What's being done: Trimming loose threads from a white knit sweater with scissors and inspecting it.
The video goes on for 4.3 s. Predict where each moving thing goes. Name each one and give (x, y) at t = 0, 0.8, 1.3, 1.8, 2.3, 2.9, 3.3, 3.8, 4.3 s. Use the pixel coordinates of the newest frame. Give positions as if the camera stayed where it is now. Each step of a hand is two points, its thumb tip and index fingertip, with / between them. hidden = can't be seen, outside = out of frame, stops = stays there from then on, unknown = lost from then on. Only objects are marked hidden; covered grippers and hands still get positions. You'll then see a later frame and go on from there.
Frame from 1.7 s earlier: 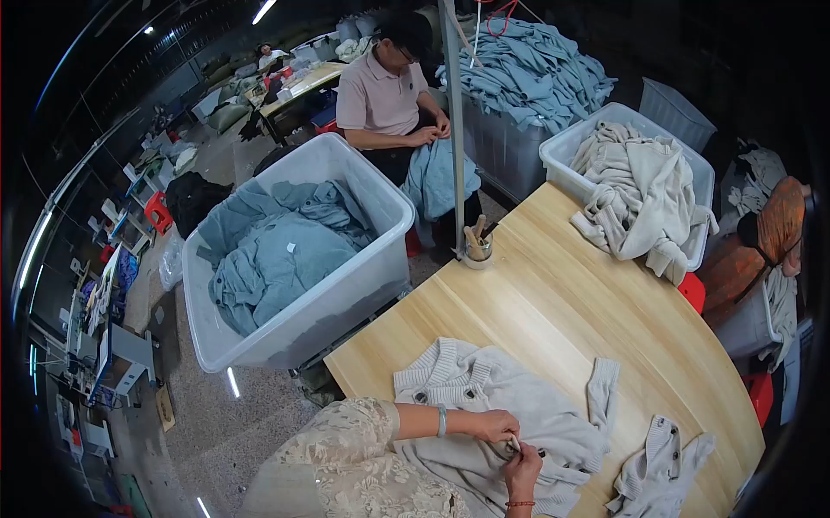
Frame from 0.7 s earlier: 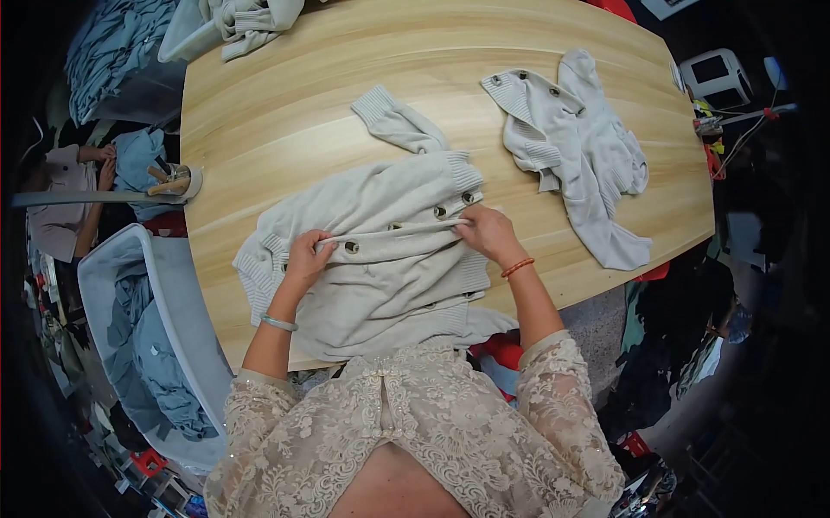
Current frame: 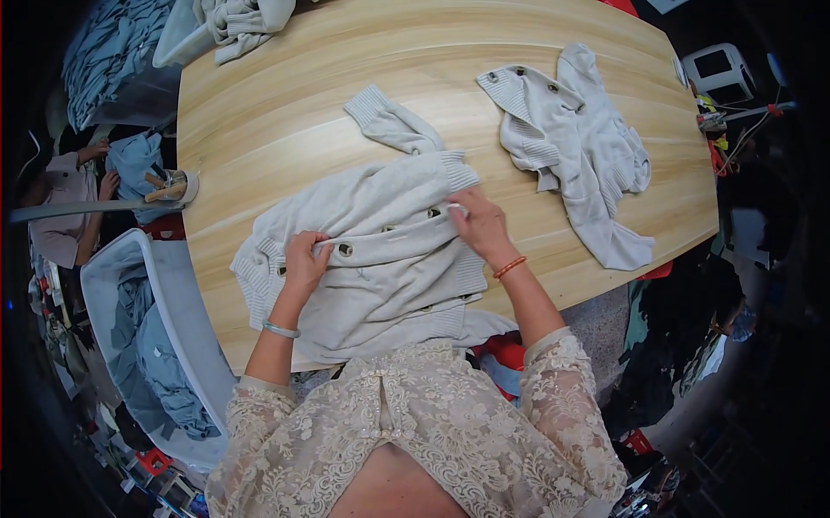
white knit buttoned sweater: (361, 240) (362, 229) (344, 252) (331, 242) (337, 243) (356, 246) (340, 245) stops
left hand: (329, 247)/(325, 242) (396, 233)/(396, 235) (406, 254)/(406, 244) (397, 248)/(401, 241) (374, 256)/(376, 250) (441, 243)/(435, 237) (444, 234)/(440, 235) (425, 251)/(424, 245) (397, 271)/(387, 266)
right hand: (454, 211)/(452, 201) (406, 252)/(406, 241) (412, 259)/(407, 245) (417, 249)/(407, 245) (433, 267)/(436, 262) (446, 262)/(447, 257) (438, 257)/(440, 241) (427, 255)/(435, 253) (426, 288)/(436, 284)

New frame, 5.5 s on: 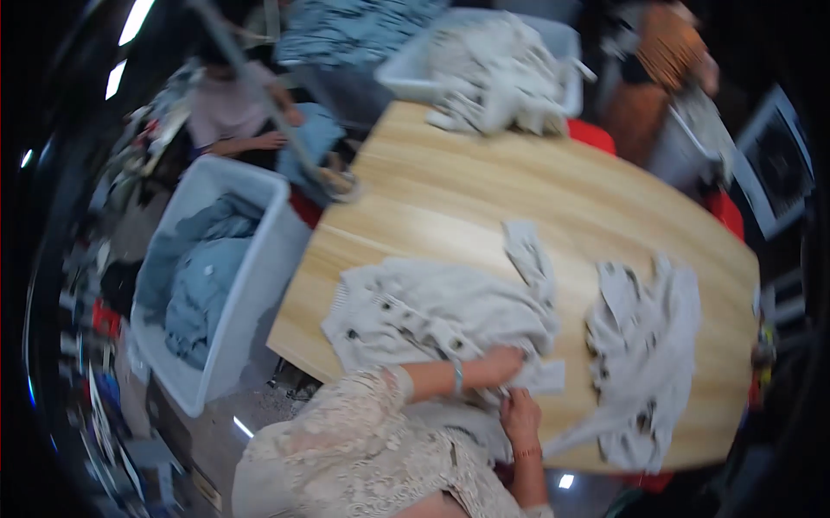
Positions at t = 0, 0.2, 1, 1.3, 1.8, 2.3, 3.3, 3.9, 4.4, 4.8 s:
white knit buttoned sweater: (441, 324) (434, 326) (433, 328) (431, 324) (431, 329) (457, 341) (533, 404) outside hidden hidden
white knit buttoned sweater: (547, 377) (547, 377) (547, 377) (547, 377) (547, 377) (547, 377) (547, 377) (547, 377) (429, 342) (426, 347)
left hand: (511, 367)/(510, 364) (515, 366)/(517, 360) (507, 378)/(509, 373) (506, 373)/(506, 371) (505, 383)/(511, 380) (459, 368)/(469, 347) (530, 405)/(543, 389) (518, 33)/(497, 19) (361, 345)/(370, 328) (354, 346)/(366, 333)
right hand: (507, 400)/(509, 394) (507, 401)/(508, 392) (514, 385)/(516, 374) (517, 381)/(514, 372) (526, 393)/(521, 387) (620, 393)/(610, 386) (582, 378)/(583, 367) (563, 382)/(566, 371) (481, 404)/(493, 379) (493, 403)/(486, 390)

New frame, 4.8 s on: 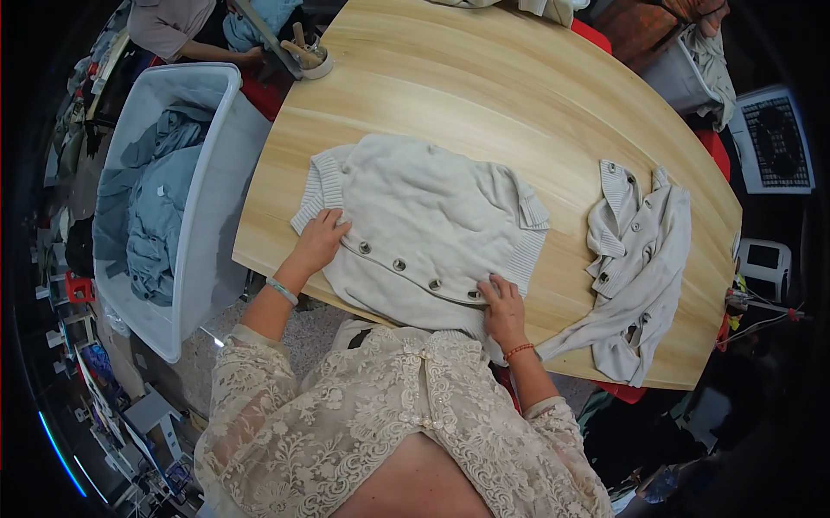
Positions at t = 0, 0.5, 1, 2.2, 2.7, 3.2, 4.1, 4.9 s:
white knit buttoned sweater: (418, 236) (427, 210) (428, 221) (436, 217) (428, 213) (440, 218) (434, 209) (429, 216)
left hand: (335, 239)/(349, 222) (330, 109)/(332, 99) (328, 213)/(329, 186) (362, 232)/(362, 229) (344, 196)/(345, 187) (354, 208)/(354, 208) (360, 214)/(362, 212) (326, 200)/(329, 198)
right hand: (491, 300)/(485, 285) (601, 183)/(597, 166) (507, 292)/(516, 272) (369, 236)/(370, 235) (352, 235)/(354, 229) (353, 223)/(359, 204) (372, 223)/(370, 215) (375, 232)/(379, 232)

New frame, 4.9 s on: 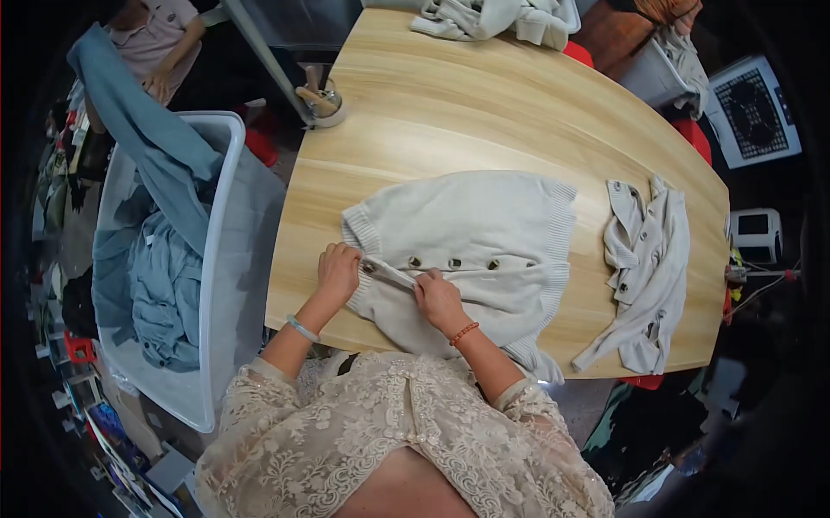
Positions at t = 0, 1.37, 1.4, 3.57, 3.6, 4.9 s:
white knit buttoned sweater: (464, 262) (469, 263) (468, 262) (469, 265) (468, 266) (444, 263)
left hand: (360, 259)/(363, 256) (419, 277)/(421, 273) (418, 277)/(420, 272) (456, 279)/(454, 278) (458, 278)/(456, 277) (422, 270)/(427, 262)
right hand: (416, 285)/(419, 284) (434, 283)/(428, 275) (434, 283)/(427, 274) (457, 293)/(459, 280) (458, 293)/(461, 279) (469, 294)/(471, 290)

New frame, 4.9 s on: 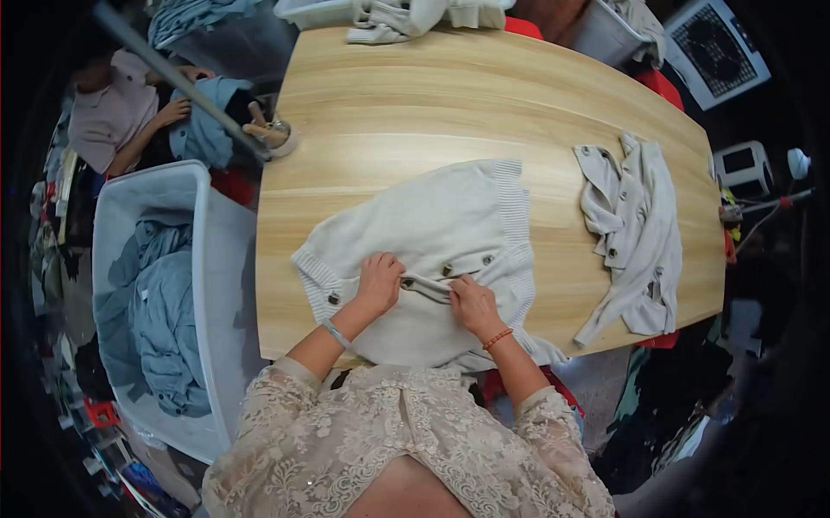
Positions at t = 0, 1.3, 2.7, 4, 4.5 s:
white knit buttoned sweater: (421, 265) (443, 263) (427, 271) (425, 265) (433, 275)
left hand: (402, 277)/(405, 268) (448, 276)/(447, 275) (476, 277)/(476, 269) (489, 276)/(489, 271) (487, 282)/(480, 276)
right hand: (453, 292)/(454, 288) (448, 292)/(455, 278) (484, 296)/(483, 292) (507, 278)/(497, 271) (508, 293)/(513, 291)

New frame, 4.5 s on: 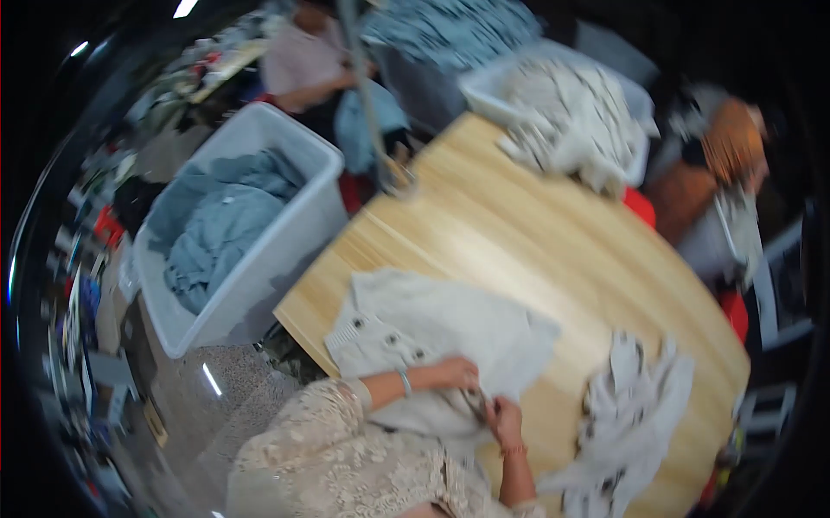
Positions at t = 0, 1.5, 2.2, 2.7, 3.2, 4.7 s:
white knit buttoned sweater: (438, 352) (448, 349) (456, 348) (475, 357) (491, 398) hidden
white knit buttoned sweater: (632, 425) (632, 425) (632, 425) (632, 425) (632, 425) (610, 402)
left hand: (475, 385)/(473, 378) (486, 390)/(490, 389) (424, 367)/(453, 331) (433, 390)/(450, 382) (449, 432)/(480, 406) (566, 377)/(590, 358)
right hand: (486, 403)/(491, 406) (496, 404)/(494, 394) (541, 405)/(553, 406) (435, 383)/(465, 353) (502, 400)/(509, 383) (525, 425)/(542, 416)

